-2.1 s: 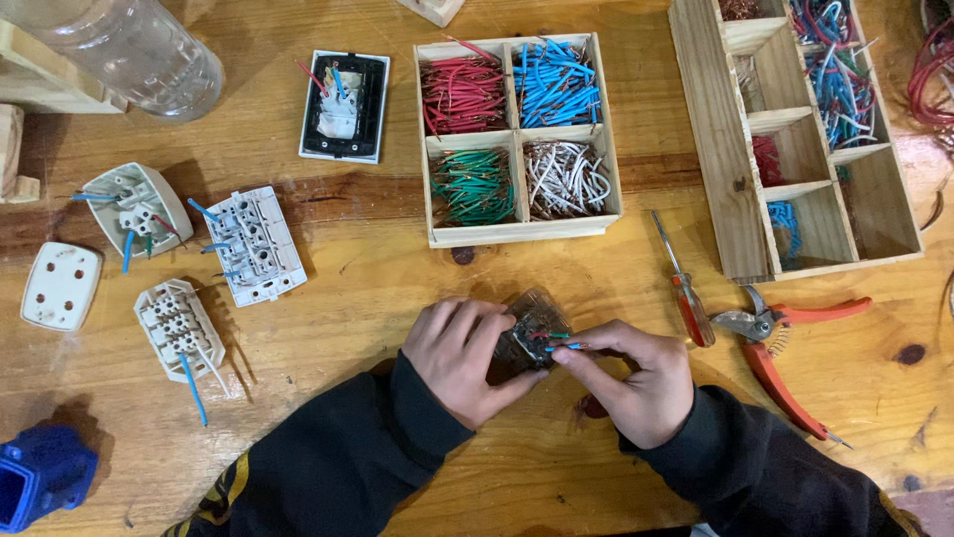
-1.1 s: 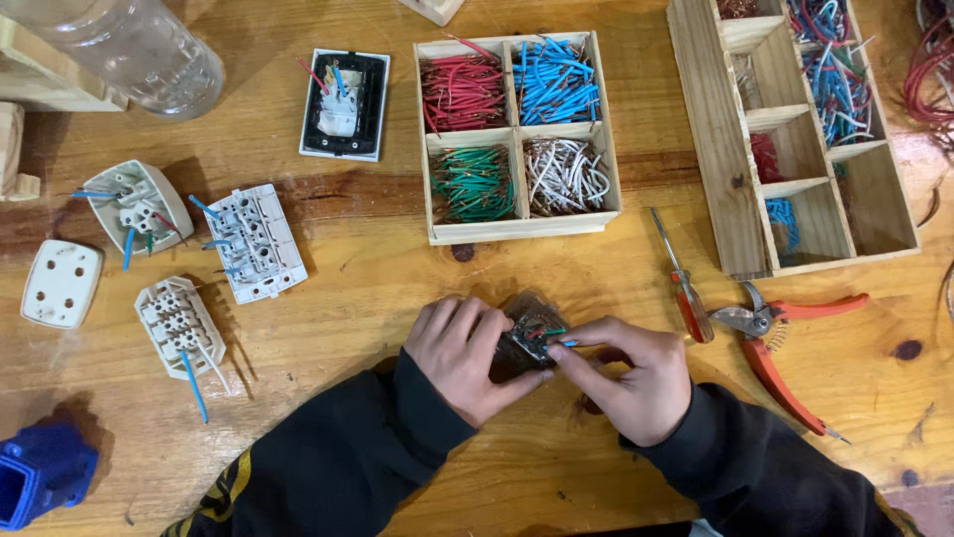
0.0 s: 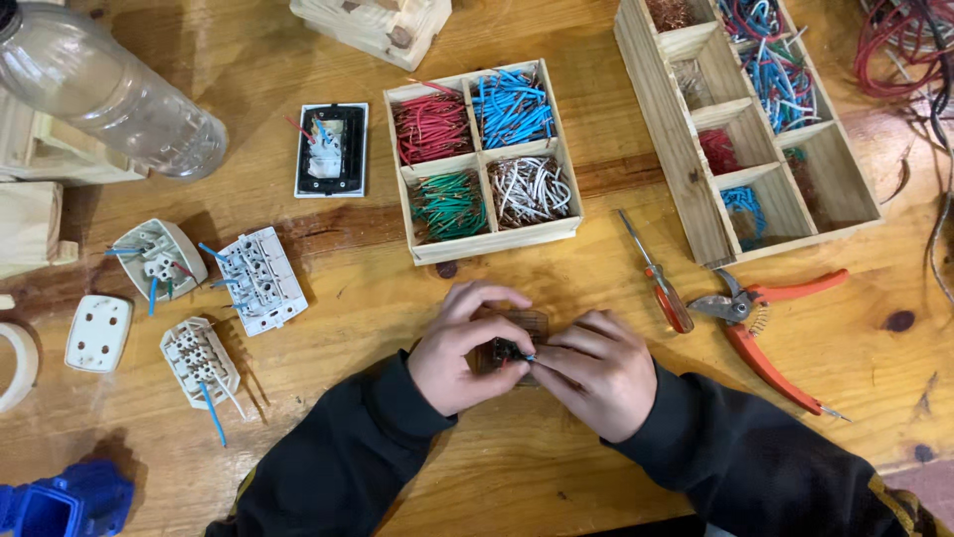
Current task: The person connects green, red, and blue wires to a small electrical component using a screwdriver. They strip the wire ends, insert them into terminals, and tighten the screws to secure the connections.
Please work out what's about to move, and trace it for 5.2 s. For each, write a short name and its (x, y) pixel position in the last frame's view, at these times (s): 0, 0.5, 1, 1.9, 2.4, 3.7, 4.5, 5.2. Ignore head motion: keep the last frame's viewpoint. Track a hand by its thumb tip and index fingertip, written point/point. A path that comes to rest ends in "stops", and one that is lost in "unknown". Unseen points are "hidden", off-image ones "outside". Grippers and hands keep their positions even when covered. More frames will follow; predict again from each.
small clear-cased electrical component: (511, 345) (516, 344) (531, 346) (523, 342) (522, 339) (501, 330) (497, 335) (494, 327)
orange-handled screwdriver: (657, 277) (657, 277) (664, 294) (599, 375) (597, 376) (579, 363) stops
short blue wire: (528, 358) (520, 349) (523, 351) (520, 347) (519, 342) (495, 329) (494, 334) (480, 350)
left hand: (527, 357)/(528, 352) (528, 356)/(524, 345) (527, 361)/(531, 346) (522, 354)/(523, 342) (520, 354)/(517, 341) (500, 344)/(490, 314) (499, 349)/(492, 316) (493, 348)/(485, 322)
right hand: (528, 359)/(534, 360) (544, 343)/(561, 330) (663, 301)/(695, 304) (620, 381)/(606, 387) (627, 370)/(626, 380) (632, 379)/(602, 361) (599, 356)/(618, 379) (611, 396)/(580, 367)

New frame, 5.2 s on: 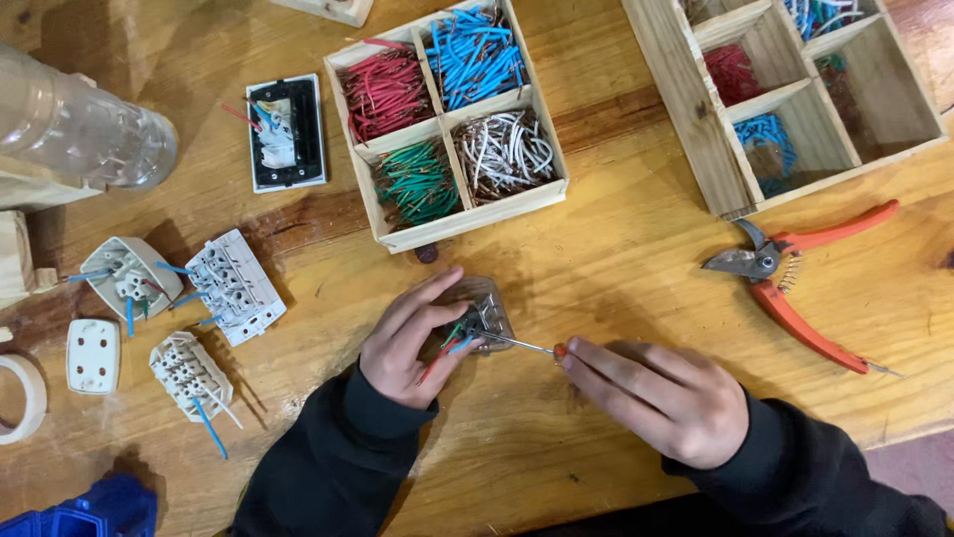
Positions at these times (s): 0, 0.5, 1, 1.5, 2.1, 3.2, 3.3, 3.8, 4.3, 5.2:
small clear-cased electrical component: (475, 316) (470, 309) (470, 311) (466, 311) stops
orange-handled screwdriver: (563, 354) (558, 342) (559, 334) (556, 327) (558, 326) (556, 310) (556, 310) (554, 318) (545, 309) (547, 312)
short blue wire: (462, 343) (462, 334) (468, 334) (463, 332) (460, 327) (458, 315) (457, 311) (454, 310) (448, 309) (449, 302)
left hand: (477, 339)/(464, 311) (474, 328)/(459, 306) (476, 329)/(449, 312) (476, 328)/(450, 310) (474, 324)/(445, 311) (467, 316)/(460, 286) (467, 315)/(459, 285) (474, 320)/(459, 290) stops
right hand: (604, 389)/(569, 358) (568, 364)/(566, 322) (599, 328)/(609, 339) (594, 321)/(623, 342) (585, 327)/(611, 342) (569, 315)/(563, 292) (571, 317)/(567, 292) (558, 323)/(557, 313) (563, 317)/(544, 307) (554, 323)/(537, 298)

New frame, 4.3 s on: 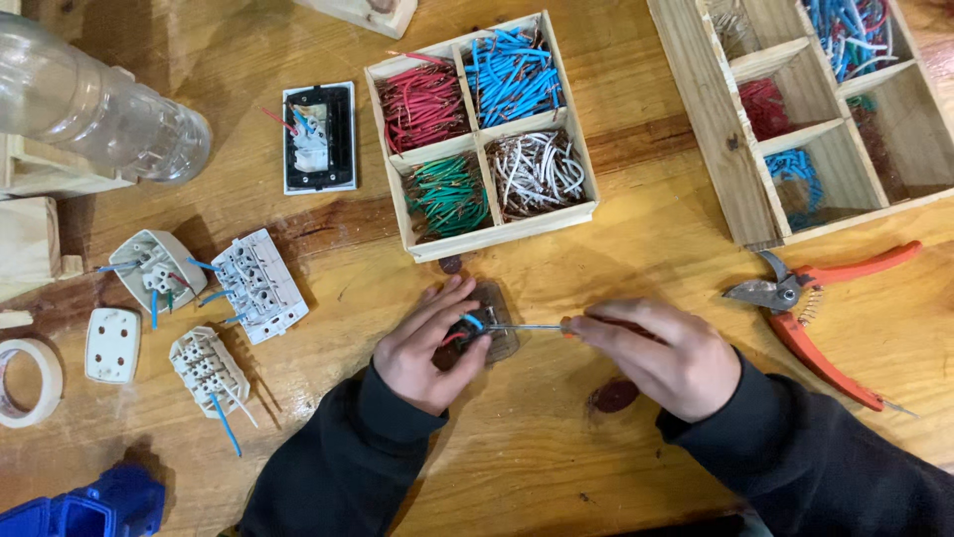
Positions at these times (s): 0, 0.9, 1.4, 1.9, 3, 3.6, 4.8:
orange-handled screwdriver: (571, 328) (572, 330) (572, 346) (581, 356) (566, 342) (560, 351) (576, 353)
short blue wire: (473, 321) (473, 314) (472, 344) (478, 360) (461, 330) (467, 329) (451, 335)
left hand: (490, 333)/(479, 302) (492, 333)/(477, 305) (490, 332)/(475, 310) (487, 343)/(483, 323) (489, 327)/(473, 305) stops
right hand: (588, 337)/(570, 326) (579, 342)/(563, 316) (587, 354)/(571, 349) (604, 345)/(587, 355) (578, 347)/(557, 343) (594, 378)/(552, 354) (602, 395)/(571, 358)

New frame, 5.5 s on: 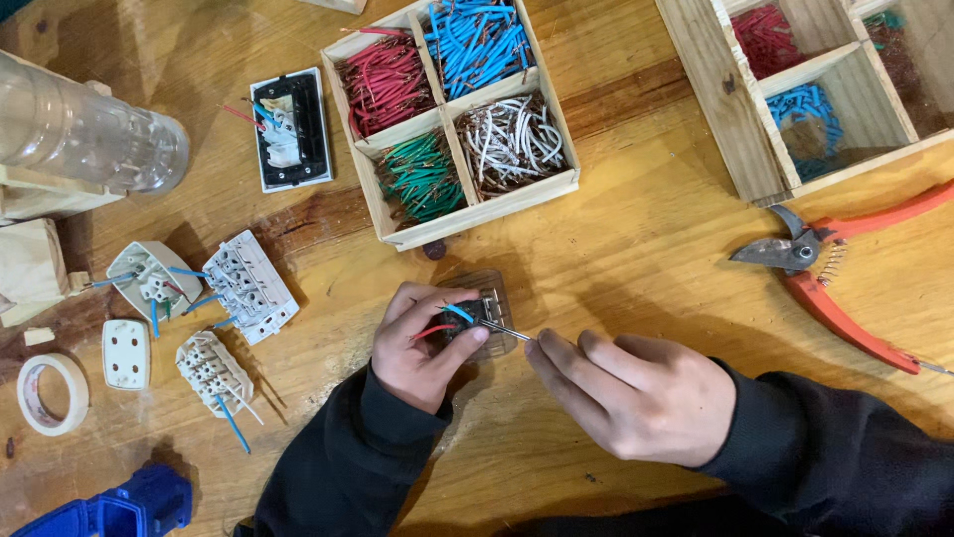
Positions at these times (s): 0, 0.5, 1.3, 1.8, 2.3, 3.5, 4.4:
orange-handled screwdriver: (540, 343) (563, 335) (557, 347) (549, 339) (558, 339) (531, 340) (524, 335)
short blue wire: (459, 312) (471, 316) (476, 329) (488, 325) (475, 315) (464, 339) (466, 325)
right hand: (572, 381)/(533, 349) (558, 326)/(534, 339) (561, 347)/(532, 337) (581, 366)/(544, 343) (552, 351)/(524, 335) (572, 365)/(521, 335) (566, 361)/(512, 329)

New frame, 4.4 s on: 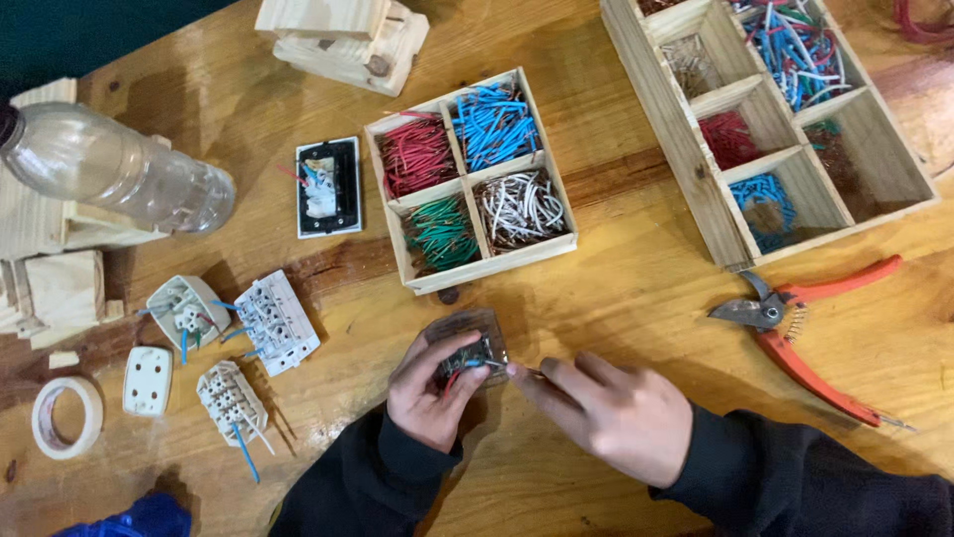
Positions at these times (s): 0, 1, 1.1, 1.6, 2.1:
small clear-cased electrical component: (468, 351) (461, 350) (466, 353) (513, 365) (502, 371)
orange-handled screwdriver: (525, 373) (569, 368) (581, 331) (580, 347) (612, 304)
short blue wire: (473, 362) (466, 375) (470, 377) (518, 375) (493, 383)
left hand: (483, 364)/(476, 336) (474, 367)/(467, 340) (477, 371)/(474, 340) (490, 359)/(465, 307) (485, 329)/(499, 292)
right hand: (561, 399)/(515, 367) (553, 392)/(546, 387) (563, 355)/(554, 343) (545, 386)/(543, 339) (592, 322)/(602, 295)

